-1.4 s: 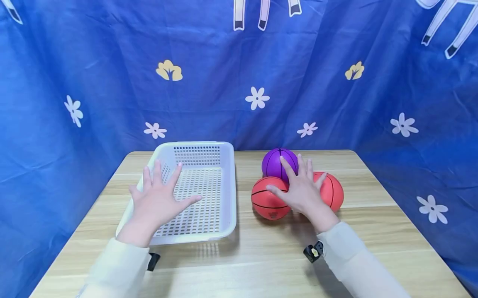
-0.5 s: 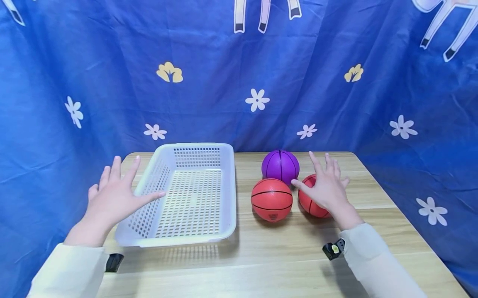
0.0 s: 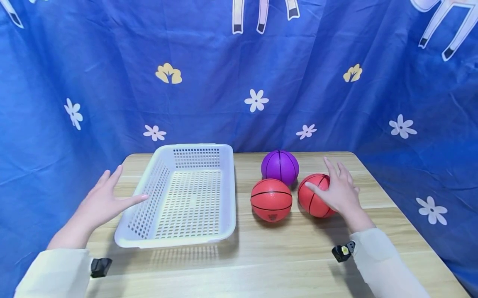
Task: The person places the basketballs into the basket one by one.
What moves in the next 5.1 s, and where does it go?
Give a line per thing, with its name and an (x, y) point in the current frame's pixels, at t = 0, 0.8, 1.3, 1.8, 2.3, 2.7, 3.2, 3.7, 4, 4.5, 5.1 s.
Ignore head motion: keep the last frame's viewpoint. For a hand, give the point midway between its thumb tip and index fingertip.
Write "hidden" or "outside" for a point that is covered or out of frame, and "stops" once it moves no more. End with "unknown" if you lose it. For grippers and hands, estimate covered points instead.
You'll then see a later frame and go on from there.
red mini basketball: (319, 196) (319, 195) (320, 195) (322, 196) (323, 187) (316, 170) (288, 152) (248, 143) (223, 143) (191, 148) (185, 162)
left hand: (118, 179) (114, 194) (116, 199) (120, 199) stops
right hand: (305, 170) (312, 183) (315, 188) (318, 191) (322, 182) (315, 164) (287, 146) (245, 136) (218, 135) (184, 139) (175, 154)

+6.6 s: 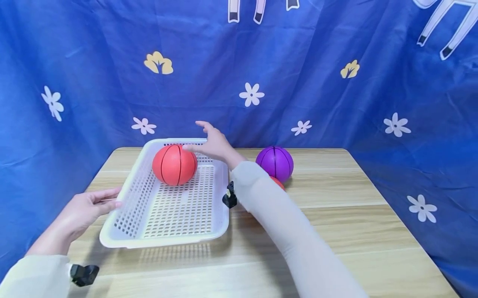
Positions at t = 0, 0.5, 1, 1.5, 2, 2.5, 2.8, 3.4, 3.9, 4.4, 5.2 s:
purple mini basketball: (275, 165) (275, 165) (275, 165) (275, 165) (275, 165) (274, 164) (275, 164) (278, 146) (263, 126) (230, 127) (172, 163)
right hand: (177, 134) (204, 129) (236, 134) (259, 142) (267, 154) (266, 160) (266, 159) (270, 140) (256, 119) (224, 119) (163, 153)

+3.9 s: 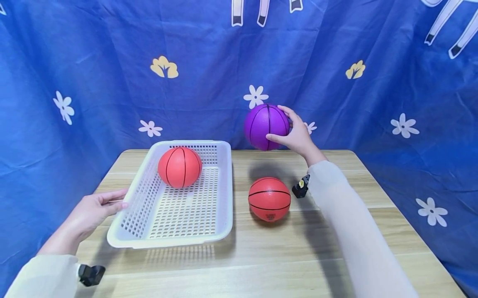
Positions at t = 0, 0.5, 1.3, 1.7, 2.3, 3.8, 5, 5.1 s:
purple mini basketball: (267, 127) (234, 129) (177, 165) (165, 188) (160, 209) (165, 212) stops
right hand: (260, 120) (228, 121) (169, 155) (152, 178) (145, 200) (167, 166) (238, 158) (242, 161)

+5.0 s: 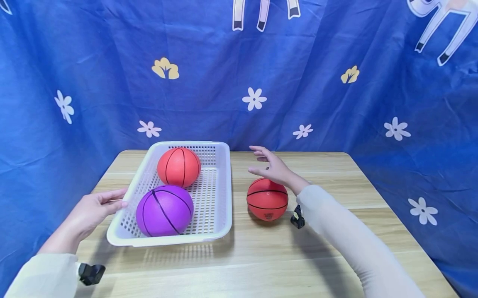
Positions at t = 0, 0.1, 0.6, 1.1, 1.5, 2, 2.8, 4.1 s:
red mini basketball: (267, 199) (267, 199) (267, 199) (268, 201) (268, 202) (266, 187) (236, 163) (203, 175)
right hand: (237, 158) (241, 161) (260, 177) (263, 190) (263, 191) (261, 177) (230, 156) (193, 170)

